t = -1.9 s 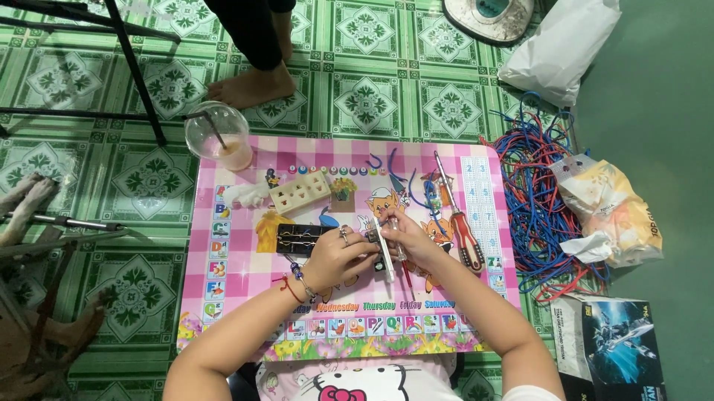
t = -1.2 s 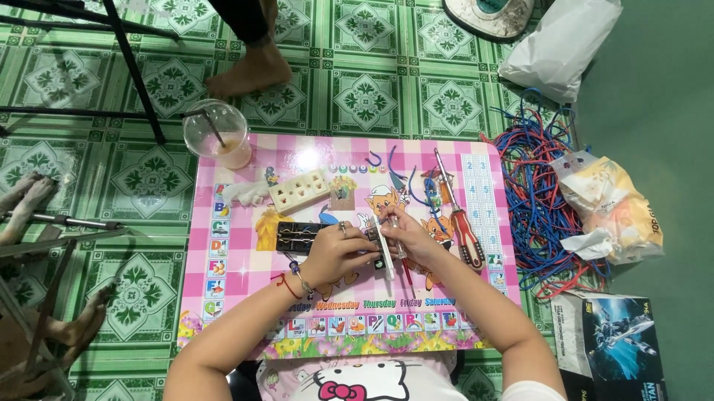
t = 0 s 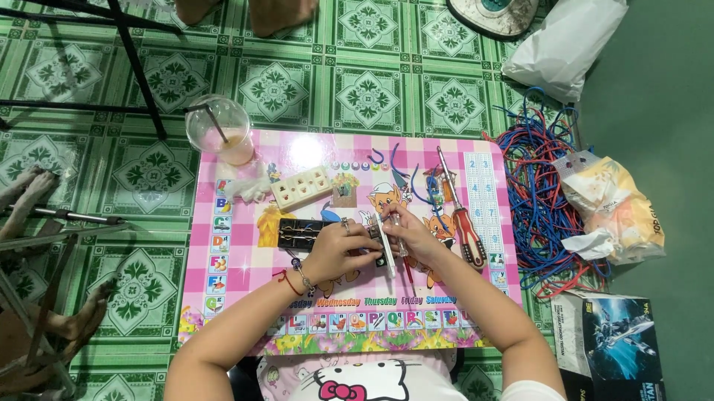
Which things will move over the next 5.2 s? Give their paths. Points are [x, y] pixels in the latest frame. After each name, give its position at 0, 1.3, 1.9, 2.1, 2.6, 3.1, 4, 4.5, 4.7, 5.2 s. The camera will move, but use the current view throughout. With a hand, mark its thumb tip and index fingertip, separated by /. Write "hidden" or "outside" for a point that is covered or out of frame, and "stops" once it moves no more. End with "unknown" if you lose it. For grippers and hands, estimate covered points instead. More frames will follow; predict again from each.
small tester screwdriver with clear handle and red shaft: [406, 261] [406, 260] [406, 236] [417, 227] [401, 239] [400, 236] [408, 273] [414, 257] [421, 241] [417, 241]
right hand: [382, 228]/[383, 214] [382, 227]/[383, 214] [401, 215]/[386, 197] [427, 209]/[413, 200] [392, 245]/[402, 234] [388, 253]/[386, 237] [379, 272]/[391, 271] [383, 260]/[385, 254] [396, 248]/[392, 243] [391, 244]/[386, 244]

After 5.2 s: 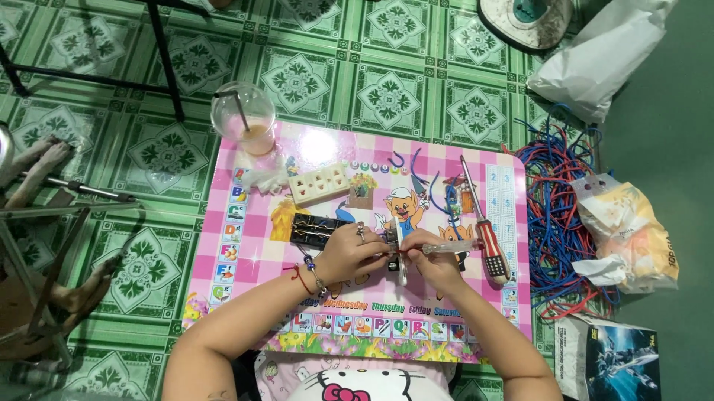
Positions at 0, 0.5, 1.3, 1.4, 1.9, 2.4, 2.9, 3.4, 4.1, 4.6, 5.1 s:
small tester screwdriver with clear handle and red shaft: [435, 248] [439, 240] [438, 254] [436, 260] [431, 266] [444, 244] [438, 260] [444, 275] [465, 246] [454, 250] [450, 265]
right hand: [408, 249]/[402, 248] [411, 248]/[408, 246] [405, 253]/[408, 256] [403, 259]/[405, 261] [402, 257]/[403, 259] [413, 245]/[409, 248] [406, 254]/[406, 255] [408, 261]/[408, 262] [450, 233]/[440, 219] [434, 247]/[431, 246] [429, 259]/[436, 258]

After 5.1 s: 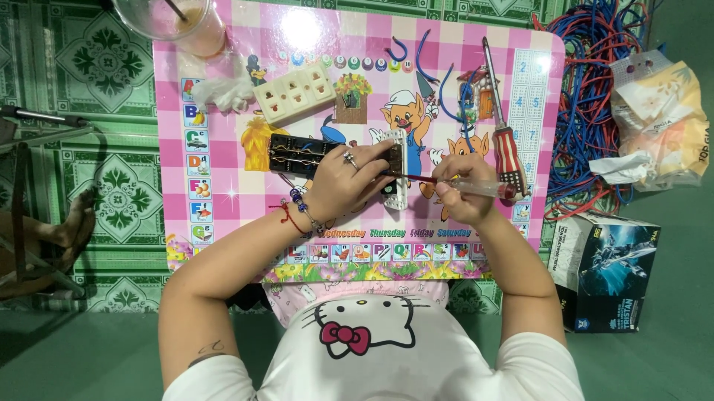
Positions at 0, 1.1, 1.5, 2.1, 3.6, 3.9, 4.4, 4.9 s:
small tester screwdriver with clear handle and red shaft: [463, 186] [482, 175] [494, 169] [492, 157] [455, 187] [447, 184] [436, 184] [427, 188]
right hand: [438, 180]/[447, 178] [462, 181]/[454, 173] [483, 182]/[486, 155] [483, 163]/[515, 148] [453, 187]/[457, 181] [444, 187]/[448, 184] [440, 187]/[439, 190] [429, 190]/[433, 194]

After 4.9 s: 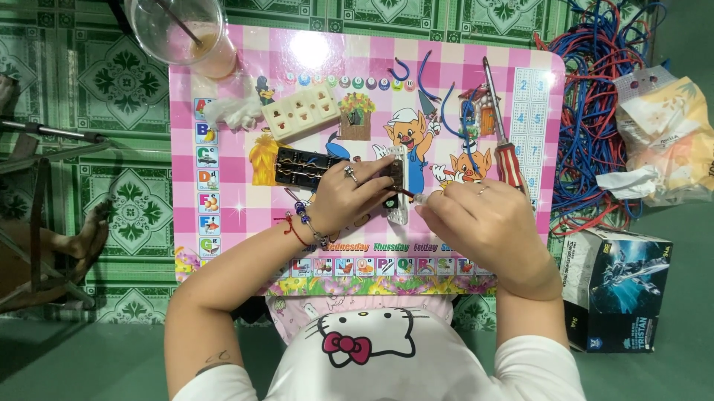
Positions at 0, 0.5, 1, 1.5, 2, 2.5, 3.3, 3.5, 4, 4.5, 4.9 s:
small tester screwdriver with clear handle and red shaft: [425, 199] [428, 198] [429, 199] [440, 197] [431, 195] [433, 195] [426, 196] stops
right hand: [427, 202]/[430, 205] [422, 197]/[432, 195] [424, 200]/[428, 196] [433, 193]/[444, 189] [424, 194]/[432, 189] [425, 193]/[432, 188] [422, 195]/[429, 192] [421, 192]/[426, 189] [417, 189]/[431, 185] [423, 192]/[435, 191] [423, 193]/[428, 193]

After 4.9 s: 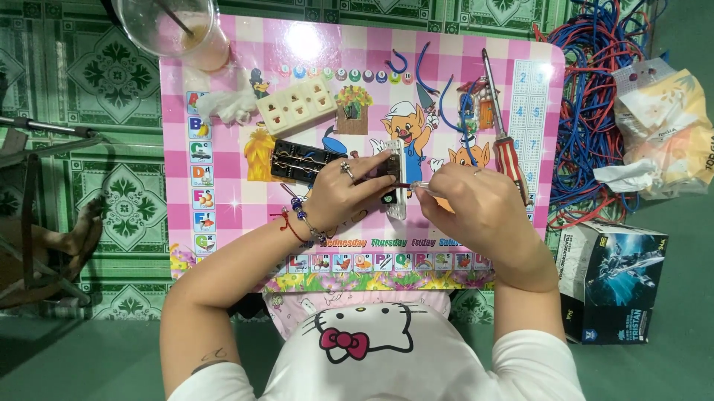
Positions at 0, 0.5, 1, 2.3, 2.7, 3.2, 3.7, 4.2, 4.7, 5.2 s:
small tester screwdriver with clear handle and red shaft: [426, 187] [421, 189] [416, 191] [413, 186] [431, 187] [421, 181] [430, 186] [422, 189] [439, 195] [427, 188]
right hand: [422, 188]/[428, 187] [422, 187]/[424, 194] [421, 199]/[415, 199] [419, 196]/[415, 197] [427, 190]/[434, 190] [420, 187]/[423, 186] [431, 188]/[436, 189] [420, 193]/[424, 195] [437, 191]/[449, 193] [421, 192]/[431, 193]

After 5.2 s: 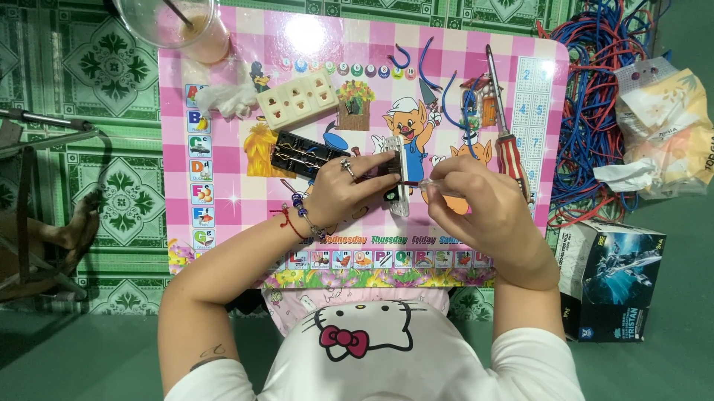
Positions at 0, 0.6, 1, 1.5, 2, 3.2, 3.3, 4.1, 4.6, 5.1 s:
small tester screwdriver with clear handle and red shaft: [431, 184] [424, 181] [463, 172] [409, 161] [413, 167] [413, 173] stops
right hand: [424, 188]/[434, 189] [421, 184]/[426, 186] [465, 167]/[463, 155] [394, 177]/[399, 155] [402, 172]/[400, 157] [401, 176]/[398, 158] stops

